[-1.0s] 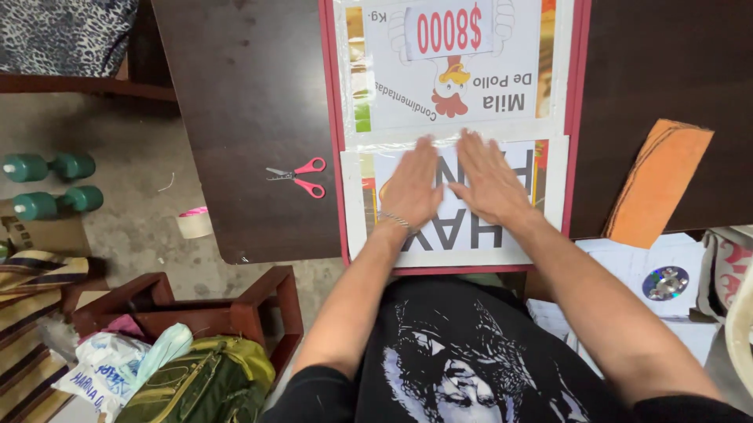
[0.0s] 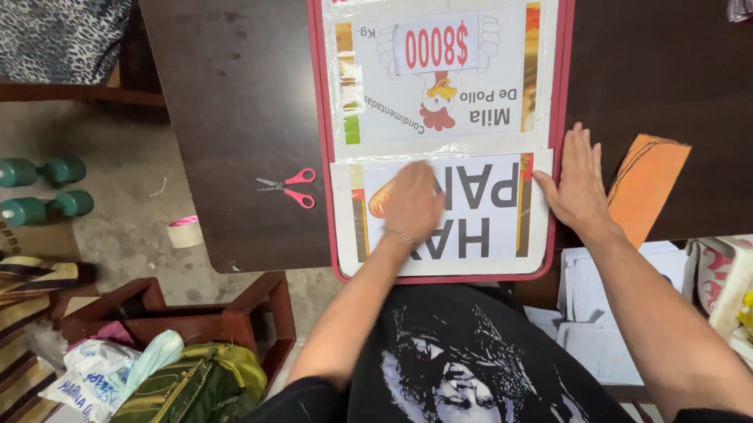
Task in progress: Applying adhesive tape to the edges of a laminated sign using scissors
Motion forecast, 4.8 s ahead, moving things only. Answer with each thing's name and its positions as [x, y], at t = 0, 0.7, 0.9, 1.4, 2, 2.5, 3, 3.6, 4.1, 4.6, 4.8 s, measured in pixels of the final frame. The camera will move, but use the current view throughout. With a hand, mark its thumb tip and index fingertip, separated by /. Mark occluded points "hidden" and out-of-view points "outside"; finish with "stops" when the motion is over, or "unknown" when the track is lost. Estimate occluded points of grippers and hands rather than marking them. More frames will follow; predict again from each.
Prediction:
orange cloth: [645, 188] [645, 188] [645, 188] [645, 188] [645, 188] [640, 187] [419, 203] [359, 191] [375, 179] [475, 174] [367, 181]
left hand: [444, 191]/[431, 167] [450, 179]/[432, 154] [450, 177]/[430, 152] [435, 170]/[407, 150] [432, 173]/[404, 151] [396, 222]/[370, 198] [482, 205]/[455, 168] [344, 176]/[341, 162] [390, 165]/[398, 154] [500, 168]/[506, 161] [395, 175]/[399, 166]
right hand: [534, 174]/[568, 133] [533, 176]/[568, 132] [533, 176]/[567, 132] [533, 177]/[566, 133] [537, 176]/[570, 132] [608, 187]/[653, 165] [504, 197]/[509, 159] [533, 167]/[552, 127] [540, 164]/[559, 125] [545, 160]/[556, 127] [544, 158]/[553, 127]

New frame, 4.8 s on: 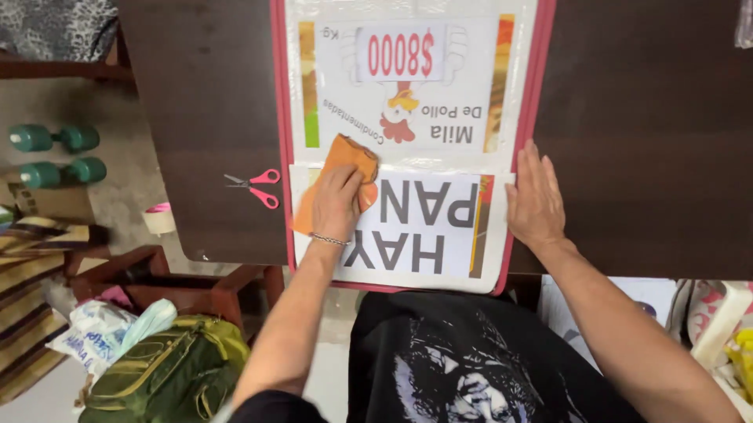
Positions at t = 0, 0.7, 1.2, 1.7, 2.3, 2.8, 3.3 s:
orange cloth: [337, 184] [451, 172] [418, 182] [456, 174] [434, 182] [309, 208] [306, 198]
left hand: [358, 184]/[363, 175] [467, 191]/[481, 184] [440, 200]/[454, 194] [484, 195]/[496, 182] [461, 192]/[477, 177] [336, 202]/[327, 179] [314, 173]/[305, 147]

